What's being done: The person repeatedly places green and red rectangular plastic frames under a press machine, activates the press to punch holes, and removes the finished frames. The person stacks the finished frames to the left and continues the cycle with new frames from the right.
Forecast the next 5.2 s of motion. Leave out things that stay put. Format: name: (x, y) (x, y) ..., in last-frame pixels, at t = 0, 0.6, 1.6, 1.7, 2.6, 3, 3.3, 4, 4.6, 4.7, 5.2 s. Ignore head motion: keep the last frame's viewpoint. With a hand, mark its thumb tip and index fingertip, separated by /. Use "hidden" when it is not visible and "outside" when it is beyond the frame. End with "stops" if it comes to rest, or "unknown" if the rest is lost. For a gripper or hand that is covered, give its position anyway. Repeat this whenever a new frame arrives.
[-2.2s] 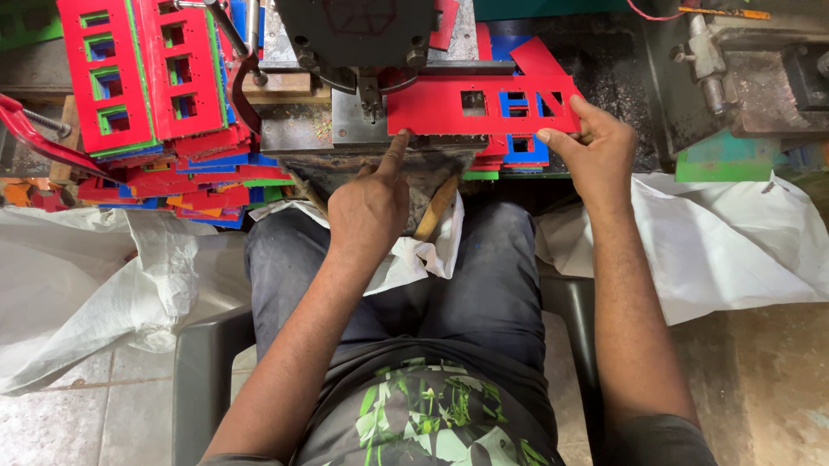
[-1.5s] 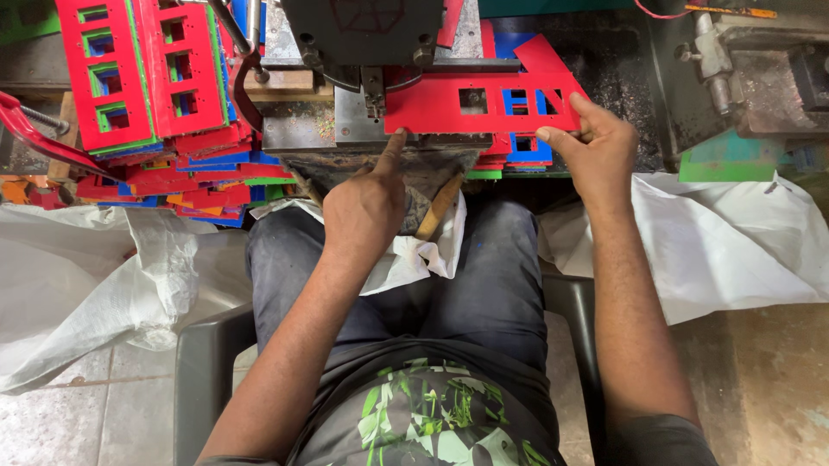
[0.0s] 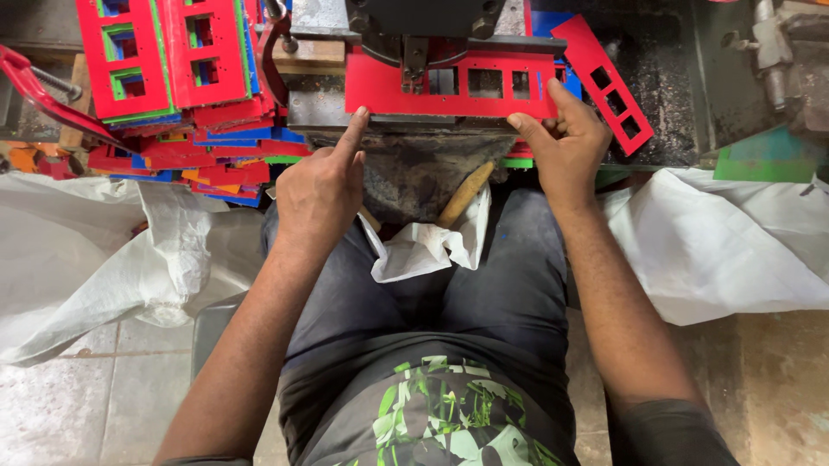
red plastic frame with rectangular cutouts: (449, 83) (451, 83) (451, 83) (452, 83) (451, 82) (453, 78) (453, 76) (452, 80) (452, 84) (452, 99) (290, 155)
left hand: (360, 158)/(361, 108) (358, 158)/(361, 107) (361, 159)/(362, 107) (362, 160)/(363, 107) (360, 156)/(362, 108) (360, 155)/(362, 103) (360, 153)/(361, 101) (336, 107)/(326, 98) (348, 94)/(345, 117) (351, 110)/(346, 136) (223, 167)/(182, 143)
right hand: (516, 115)/(548, 82) (516, 115)/(547, 81) (517, 115)/(547, 80) (519, 115)/(548, 80) (518, 114)/(547, 80) (518, 111)/(548, 76) (519, 113)/(548, 76) (556, 69)/(573, 46) (544, 70)/(568, 38) (544, 86)/(568, 51) (372, 227)/(375, 224)

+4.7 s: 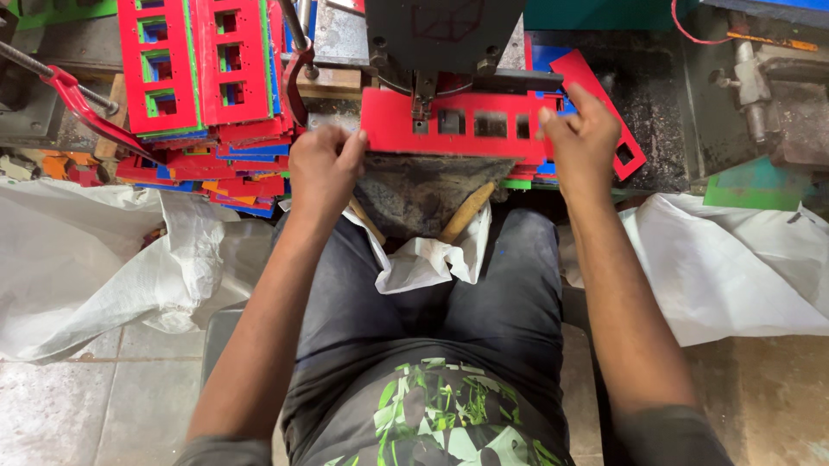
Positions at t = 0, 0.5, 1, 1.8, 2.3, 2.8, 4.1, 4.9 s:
red plastic frame with rectangular cutouts: (457, 124) (308, 172) (146, 43) (153, 45) (165, 43) (168, 49) stops
red plastic frame with rectangular cutouts: (614, 119) (614, 119) (614, 119) (597, 114) (624, 114) (675, 128) (530, 112) (517, 113)
left hand: (364, 132)/(358, 155) (245, 181)/(207, 158) (182, 54)/(95, 11) (174, 34)/(122, 17) (182, 18)/outside (152, 8)/outside (449, 171)/(449, 139) (425, 214)/(417, 217)
right hand: (544, 115)/(566, 84) (379, 241)/(382, 238) (403, 245)/(405, 206) (609, 158)/(627, 150) (654, 141)/(668, 140) (749, 136)/(746, 134) (582, 151)/(596, 125) (572, 150)/(587, 124)

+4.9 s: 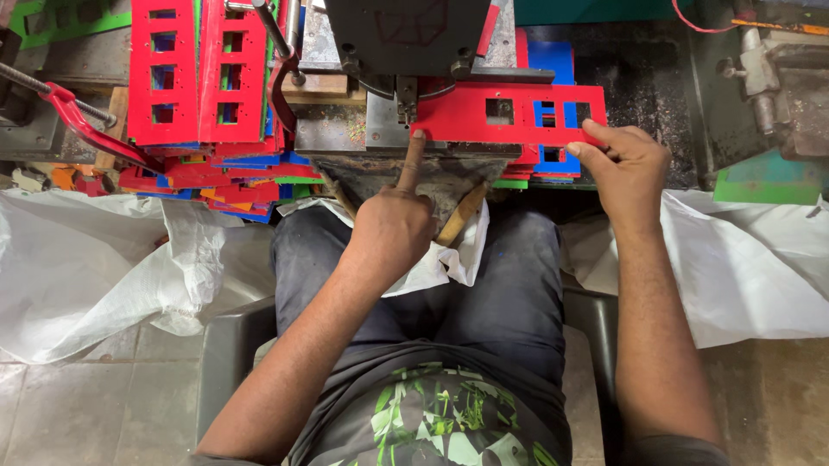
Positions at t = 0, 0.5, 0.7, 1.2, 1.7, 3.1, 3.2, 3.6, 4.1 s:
red plastic frame with rectangular cutouts: (508, 114) (450, 112) (445, 112) (447, 110) (444, 110) (444, 111) (445, 110) (447, 108) (478, 92)
left hand: (421, 218)/(413, 221) (375, 227)/(360, 222) (369, 221)/(353, 224) (368, 220)/(358, 220) (366, 216)/(359, 217) (373, 217)/(358, 218) (374, 217)/(358, 218) (374, 208)/(369, 206) (133, 231)/(136, 226)
right hand: (572, 149)/(587, 122) (516, 145)/(531, 121) (510, 144)/(525, 119) (515, 142)/(531, 118) (518, 140)/(531, 116) (514, 140)/(528, 115) (515, 141)/(528, 115) (520, 139)/(534, 120) (542, 125)/(556, 107)

